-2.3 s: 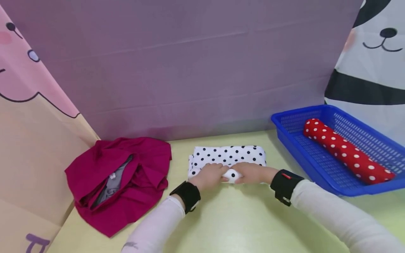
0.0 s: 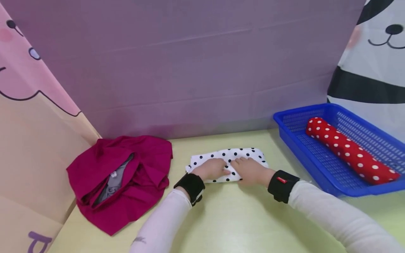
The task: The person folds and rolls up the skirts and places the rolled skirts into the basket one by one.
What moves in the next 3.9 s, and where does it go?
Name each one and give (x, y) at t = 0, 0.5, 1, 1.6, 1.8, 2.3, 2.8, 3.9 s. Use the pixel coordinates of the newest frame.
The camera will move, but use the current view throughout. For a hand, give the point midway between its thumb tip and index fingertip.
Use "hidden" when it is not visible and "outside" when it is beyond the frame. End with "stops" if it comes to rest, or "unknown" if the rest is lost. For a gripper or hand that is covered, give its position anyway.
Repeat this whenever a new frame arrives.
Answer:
white skirt with black polka dots: (227, 165) (228, 166) (227, 166) (226, 167) (226, 171) (227, 175) stops

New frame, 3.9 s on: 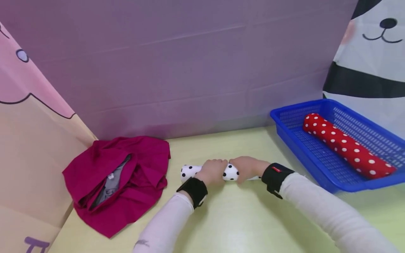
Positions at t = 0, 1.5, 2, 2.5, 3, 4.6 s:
white skirt with black polka dots: (225, 172) (224, 174) (224, 175) (222, 173) (225, 168) (250, 151)
left hand: (224, 175) (224, 180) (219, 180) (217, 173) (222, 160) (248, 158)
right hand: (236, 177) (236, 178) (235, 178) (232, 175) (226, 164) unknown

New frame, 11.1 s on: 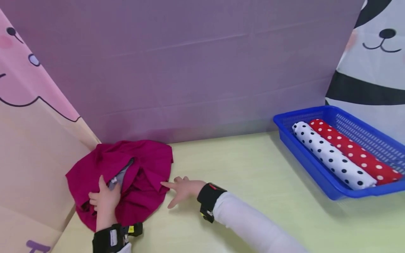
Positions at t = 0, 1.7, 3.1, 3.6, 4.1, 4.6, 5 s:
magenta pleated skirt: (120, 184) (143, 183) (172, 177) (194, 173) (202, 172) stops
right hand: (165, 195) (207, 173) (218, 181) (249, 170) (256, 174) (246, 174) (244, 167)

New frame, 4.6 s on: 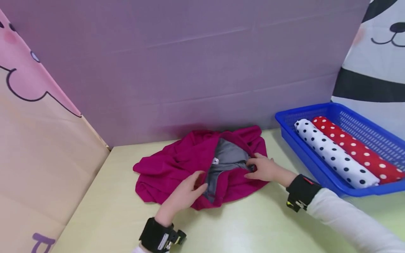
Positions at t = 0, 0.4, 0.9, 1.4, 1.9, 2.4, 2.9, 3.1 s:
magenta pleated skirt: (202, 169) (202, 170) (202, 170) (201, 169) (212, 164) (213, 173) stops
left hand: (207, 177) (230, 205) (218, 213) (214, 207) (161, 162) (158, 160) (174, 181) (163, 173)
right hand: (246, 172) (245, 164) (248, 157) (236, 146) (258, 121) (256, 142) (253, 151) (256, 141)

